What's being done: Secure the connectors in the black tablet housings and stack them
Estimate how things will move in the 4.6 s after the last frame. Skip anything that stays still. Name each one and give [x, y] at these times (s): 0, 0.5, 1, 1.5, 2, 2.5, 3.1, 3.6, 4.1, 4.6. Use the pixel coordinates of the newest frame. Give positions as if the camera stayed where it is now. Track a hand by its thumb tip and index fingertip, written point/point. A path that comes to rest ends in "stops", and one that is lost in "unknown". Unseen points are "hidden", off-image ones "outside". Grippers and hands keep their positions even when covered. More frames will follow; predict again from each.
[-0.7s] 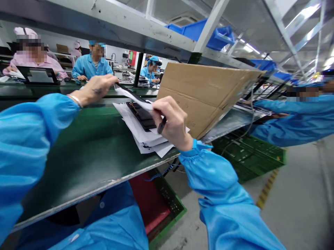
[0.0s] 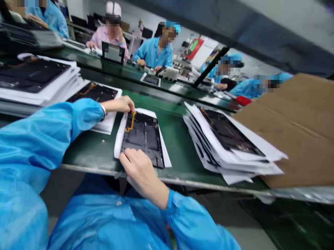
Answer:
black tablet housing on white sheet: [143, 138] [142, 137] [141, 133] [142, 132] [146, 130] [143, 133] stops
black tweezers: [204, 170] [160, 172] [154, 170] [177, 159] [168, 153] [130, 174] [131, 164] [133, 163] [131, 165] [132, 170]
left hand: [127, 111]/[133, 112] [122, 133]/[120, 136] [109, 165]/[117, 162] [123, 146]/[123, 151] [113, 150]/[135, 151] [116, 153]/[126, 157] [118, 151]/[123, 153] [122, 150]/[123, 149] [123, 151]/[125, 151] [120, 151]/[119, 153]
right hand: [128, 160]/[122, 163] [151, 164]/[145, 160] [158, 160]/[148, 163] [165, 161]/[141, 153] [164, 150]/[146, 149] [133, 158]/[127, 157] [126, 151]/[126, 158] [129, 150]/[126, 157] [130, 150]/[129, 159] [130, 155]/[125, 160]

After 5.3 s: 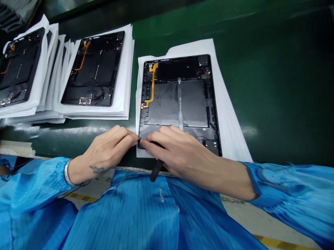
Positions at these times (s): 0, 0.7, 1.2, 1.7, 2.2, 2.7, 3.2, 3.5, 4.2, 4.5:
black tablet housing on white sheet: [178, 102] [172, 104] [163, 109] [163, 108] [160, 108] [162, 108] [162, 109] [162, 108] [161, 107] [164, 105]
black tweezers: [157, 169] [167, 159] hidden hidden hidden hidden hidden hidden hidden hidden
left hand: [133, 144]/[139, 141] [130, 153]/[139, 142] [143, 150]/[151, 124] [146, 149]/[154, 123] unknown
right hand: [155, 145]/[144, 146] [148, 155]/[144, 136] [168, 153]/[150, 141] [166, 147]/[148, 142] [163, 146]/[148, 142] [162, 146]/[147, 144] [164, 147]/[148, 143] [161, 147]/[147, 143] [153, 151]/[148, 146] [152, 149]/[153, 147]

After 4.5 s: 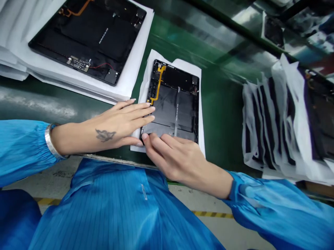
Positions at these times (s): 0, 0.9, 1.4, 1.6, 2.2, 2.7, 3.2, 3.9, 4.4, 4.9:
black tweezers: hidden [173, 189] [190, 186] [199, 152] [182, 147] [208, 158] [186, 188] [192, 112] [190, 104] [192, 106]
left hand: [141, 139]/[155, 120] [130, 144]/[144, 136] [142, 145]/[149, 136] [149, 145]/[156, 134] [146, 144]/[148, 136] [138, 144]/[143, 141] [153, 147]/[158, 140] [117, 136]/[134, 129] [118, 136]/[133, 128] [117, 142]/[136, 134]
right hand: [151, 144]/[148, 141] [155, 162]/[153, 155] [174, 160]/[169, 155] [175, 144]/[165, 142] [159, 140]/[153, 141] [177, 148]/[172, 146] [167, 160]/[161, 154] [186, 107]/[166, 110] [175, 99]/[170, 111] [189, 105]/[173, 104]

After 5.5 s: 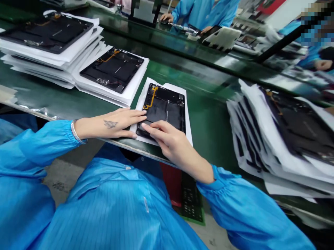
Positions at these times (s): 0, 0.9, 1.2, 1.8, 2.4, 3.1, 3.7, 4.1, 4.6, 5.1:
black tablet housing on white sheet: [163, 113] [162, 112] [163, 112] [163, 111] [163, 112] [170, 112] [174, 111] [182, 103] [176, 81] [118, 56]
left hand: [135, 136]/[147, 118] [137, 138]/[148, 120] [138, 136]/[147, 121] [137, 136]/[148, 123] [136, 137]/[147, 120] [132, 129]/[135, 127] [133, 130]/[128, 132] [149, 96]/[138, 110] [166, 60]/[163, 54] [107, 32]/[105, 39]
right hand: [153, 135]/[141, 127] [148, 134]/[140, 132] [150, 131]/[141, 131] [147, 135]/[141, 133] [150, 131]/[140, 129] [155, 124]/[150, 122] [142, 144]/[145, 136] [155, 125]/[150, 127] [157, 130]/[150, 125] [157, 128]/[145, 120]

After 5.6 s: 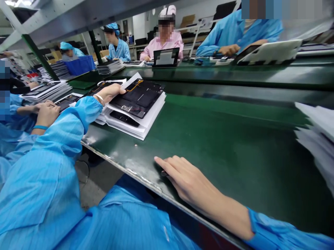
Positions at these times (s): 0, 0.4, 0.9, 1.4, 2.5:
black tablet housing on white sheet: [137, 97] [135, 105] [158, 112] stops
right hand: [169, 170]/[155, 161] [169, 170]/[155, 160] outside unknown

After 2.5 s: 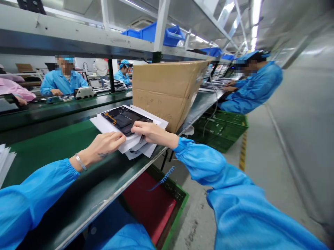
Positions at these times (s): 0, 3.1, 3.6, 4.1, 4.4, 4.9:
black tablet housing on white sheet: [126, 120] [52, 183] [39, 192] [21, 206] [5, 211] [34, 197]
black tweezers: hidden [65, 174] [66, 158] [49, 196] outside outside
right hand: [143, 133]/[135, 136] [51, 179]/[50, 181] [48, 165]/[47, 168] unknown

